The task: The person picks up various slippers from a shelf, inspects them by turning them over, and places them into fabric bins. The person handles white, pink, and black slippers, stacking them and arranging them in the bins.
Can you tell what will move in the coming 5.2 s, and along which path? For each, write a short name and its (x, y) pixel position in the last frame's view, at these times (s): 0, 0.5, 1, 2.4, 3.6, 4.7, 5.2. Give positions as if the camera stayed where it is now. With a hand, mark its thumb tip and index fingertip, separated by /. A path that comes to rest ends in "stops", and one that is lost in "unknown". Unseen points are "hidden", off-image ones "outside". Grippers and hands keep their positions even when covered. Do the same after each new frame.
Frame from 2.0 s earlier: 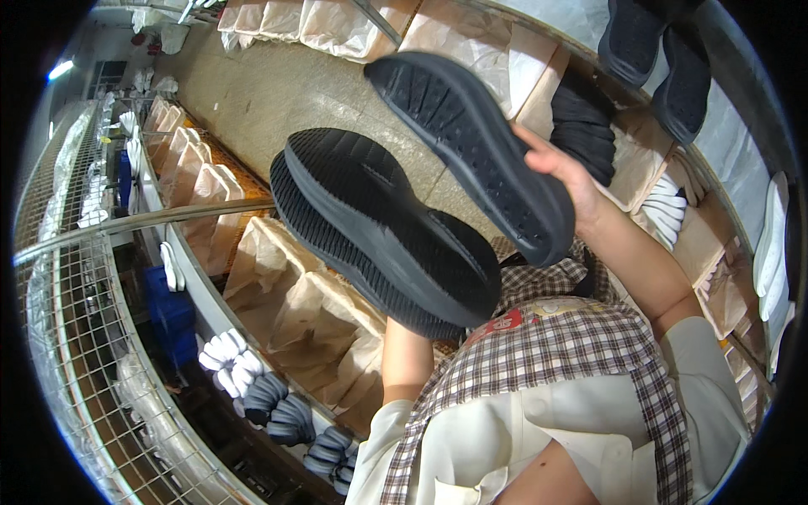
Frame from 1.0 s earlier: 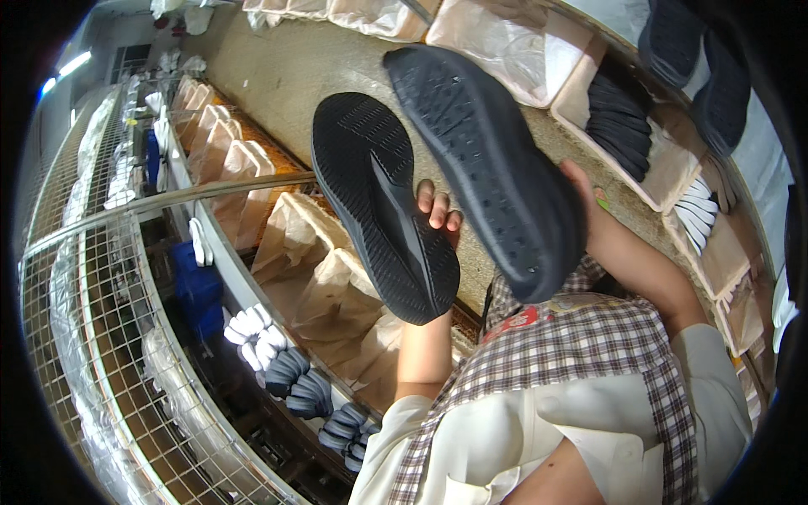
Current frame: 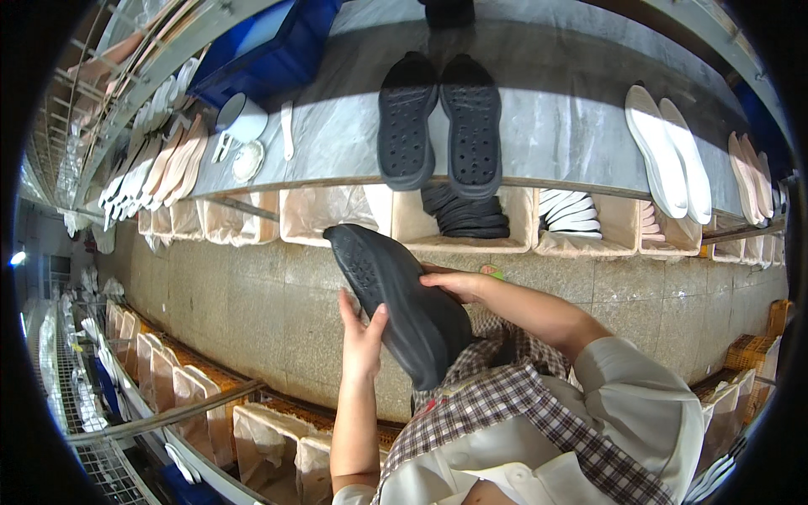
black slipper soles: (417, 309) (467, 306) (429, 295) (483, 147) hidden hidden hidden
black treaded slipper sole: (394, 300) (458, 302) (420, 299) (483, 153) hidden hidden hidden
black perforated slipper sole: (472, 126) (472, 132) (400, 300) (496, 156) hidden hidden hidden
stack of black slipper soles: (448, 13) (448, 13) (448, 13) hidden outside (512, 164) (282, 289)
black treaded slipper sole: hidden hidden hidden hidden hidden (540, 167) (265, 348)
left hand: (375, 301)/(337, 282) (475, 217)/(483, 182) (421, 369)/(402, 357) (480, 220)/(468, 213) (414, 335)/(389, 326) (479, 323)/(451, 254) (284, 355)/(281, 305)
right hand: (415, 279)/(407, 271) (466, 262)/(453, 280) (438, 279)/(435, 279) (476, 157)/(475, 134) outside/(475, 9) (594, 279)/(579, 225) (393, 365)/(381, 235)

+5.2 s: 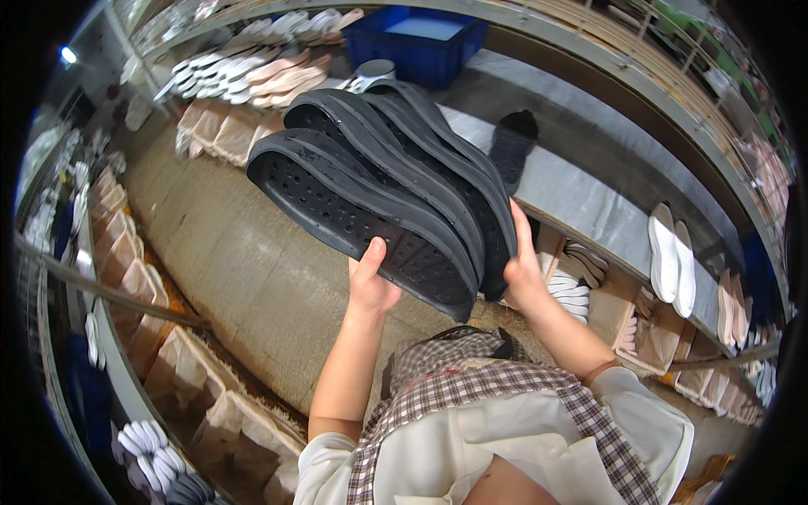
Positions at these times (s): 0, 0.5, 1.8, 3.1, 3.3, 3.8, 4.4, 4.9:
stack of black slipper soles: (410, 189) (353, 242) (401, 309) (340, 255) (342, 244) (362, 249) (368, 281) (374, 256)
black treaded slipper sole: (360, 227) (318, 279) (365, 319) (296, 301) (292, 297) (284, 313) (290, 315) (304, 325)
left hand: (377, 241)/(388, 207) (325, 284)/(341, 257) (360, 308)/(380, 307) (322, 302)/(317, 268) (319, 293)/(311, 265) (312, 286)/(303, 261) (326, 304)/(323, 277) (312, 323)/(319, 292)
right hand: (495, 268)/(502, 193) (421, 228)/(416, 214) (418, 272)/(413, 293) (393, 301)/(391, 249) (395, 299)/(389, 238) (398, 298)/(397, 224) (405, 255)/(384, 224) (408, 249)/(378, 248)

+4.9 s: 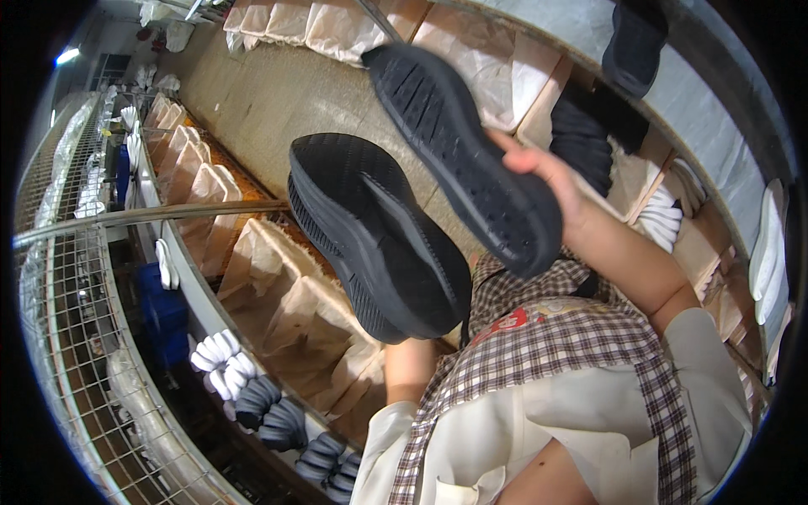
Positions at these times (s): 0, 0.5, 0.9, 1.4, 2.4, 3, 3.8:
stack of black slipper soles: (465, 158) (451, 187) (469, 176) (471, 187) (456, 190) (459, 199) (486, 241)
black treaded slipper sole: (372, 240) (379, 252) (359, 252) (361, 233) (345, 267) (371, 257) (480, 167)
left hand: (382, 237)/(392, 195) (381, 243)/(391, 201) (367, 241)/(379, 194) (374, 217)/(399, 171) (356, 259)/(367, 229) (357, 251)/(371, 227) (479, 228)/(467, 205)
right hand: (512, 156)/(469, 145) (508, 182)/(461, 166) (531, 183)/(480, 169) (529, 187)/(486, 174) (492, 177)/(458, 187) (507, 176)/(462, 194) (498, 176)/(508, 114)

